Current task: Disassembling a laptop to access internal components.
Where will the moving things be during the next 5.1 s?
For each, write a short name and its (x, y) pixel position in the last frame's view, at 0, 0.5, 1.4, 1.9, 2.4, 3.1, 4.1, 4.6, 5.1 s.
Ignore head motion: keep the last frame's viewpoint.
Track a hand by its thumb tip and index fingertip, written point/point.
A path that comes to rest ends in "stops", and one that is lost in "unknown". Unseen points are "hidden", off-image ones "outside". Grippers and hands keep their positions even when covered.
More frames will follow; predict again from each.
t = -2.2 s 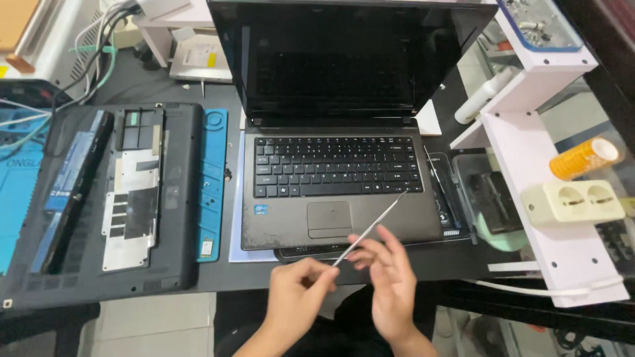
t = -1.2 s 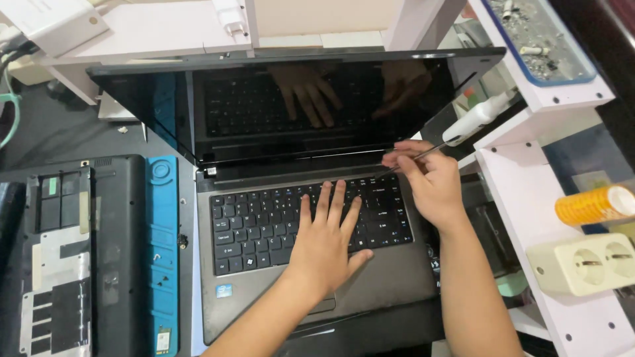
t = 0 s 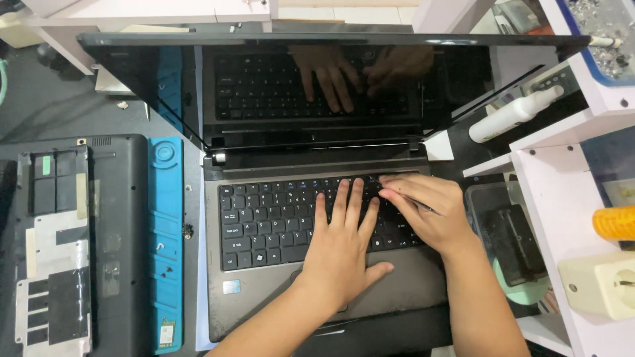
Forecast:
thin metal pry tool: (415, 200) (410, 165) (427, 142) (398, 156) (344, 163) (291, 156) (303, 150) (240, 179) (229, 172)
left hand: (392, 267)/(372, 196) (391, 256)/(371, 192) (374, 233)/(350, 188) (286, 240)/(249, 190) (284, 244)/(256, 194) (256, 225)/(222, 187) (240, 195)/(235, 186) (225, 191)/(235, 178) (224, 187)/(228, 171)
right hand: (387, 189)/(390, 182) (386, 171)/(387, 167) (409, 144)/(401, 152) (380, 155)/(371, 163) (329, 159)/(319, 165) (279, 148)/(272, 160) (290, 141)/(285, 153) (263, 183)/(256, 172) (240, 195)/(250, 181)

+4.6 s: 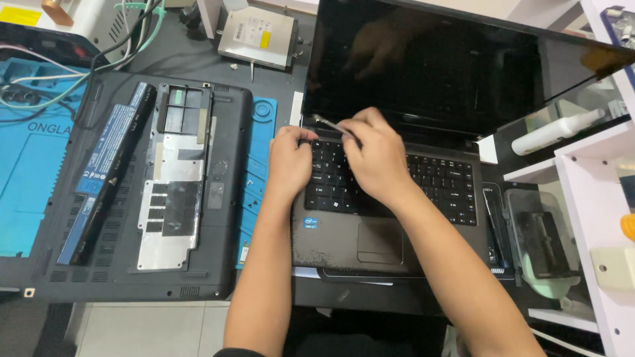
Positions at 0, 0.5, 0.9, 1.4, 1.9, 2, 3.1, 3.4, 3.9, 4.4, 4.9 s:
thin metal pry tool: (335, 127) (315, 128) (317, 132) (316, 130) (332, 125) (334, 124) (514, 292) (475, 265) (468, 263) (469, 250) (466, 252)
black laptop keyboard: (389, 184) (389, 184) (384, 184) (387, 181) (391, 178) (392, 178) (290, 213) (158, 184) (94, 169) (148, 178) (147, 175)
left hand: (303, 145)/(312, 137) (301, 143)/(307, 131) (302, 145)/(292, 137) (304, 145)/(284, 134) (302, 142)/(290, 136) (303, 140)/(293, 136) (182, 209)/(199, 192) (37, 253)/(58, 218) (34, 270)/(42, 233) (105, 268)/(106, 243) (59, 287)/(48, 255)
right hand: (354, 133)/(348, 125) (320, 148)/(328, 140) (320, 153)/(330, 143) (326, 142)/(330, 140) (336, 133)/(339, 134) (337, 134)/(338, 135) (502, 278)/(509, 273) (467, 262)/(478, 259) (463, 263)/(469, 260) stops

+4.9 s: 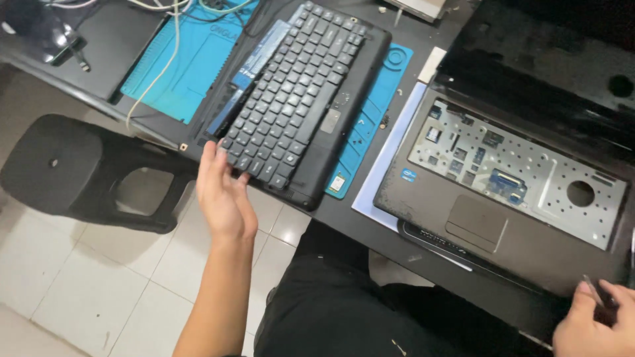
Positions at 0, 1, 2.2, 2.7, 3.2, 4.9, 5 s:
thin metal pry tool: (595, 294) (575, 256) outside outside outside outside outside
black laptop keyboard: (290, 96) (325, 99) stops
laptop palmrest cover with touchpad and metal plate: (506, 186) (506, 186) (506, 186) (506, 186) (506, 186) (559, 198) (573, 206)
left hand: (219, 155)/(215, 134) (446, 246)/(481, 179) (584, 239)/(609, 171) (587, 224)/(602, 166) (588, 215)/(601, 163) (455, 131)/(460, 117) (447, 141)/(454, 124)
right hand: (584, 299)/(594, 297) (520, 286)/(578, 232) outside outside outside outside outside

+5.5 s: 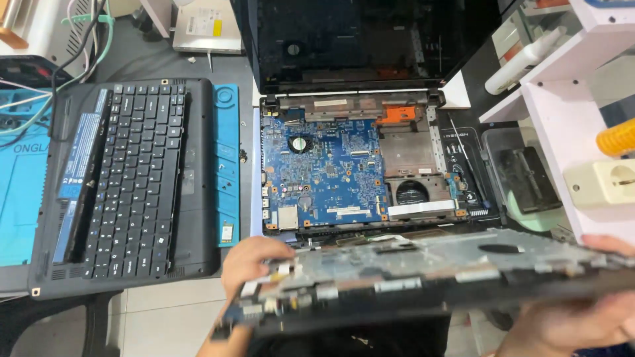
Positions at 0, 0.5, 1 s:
thin metal pry tool: (593, 191) (582, 281) (573, 355)
laptop palmrest cover with touchpad and metal plate: (427, 270) (409, 305) (385, 310)
left hand: (289, 280)/(264, 266) (279, 319)/(268, 315) (281, 317)/(254, 303)
right hand: (624, 281)/(582, 259) outside/(634, 305) (522, 343)/(501, 292)

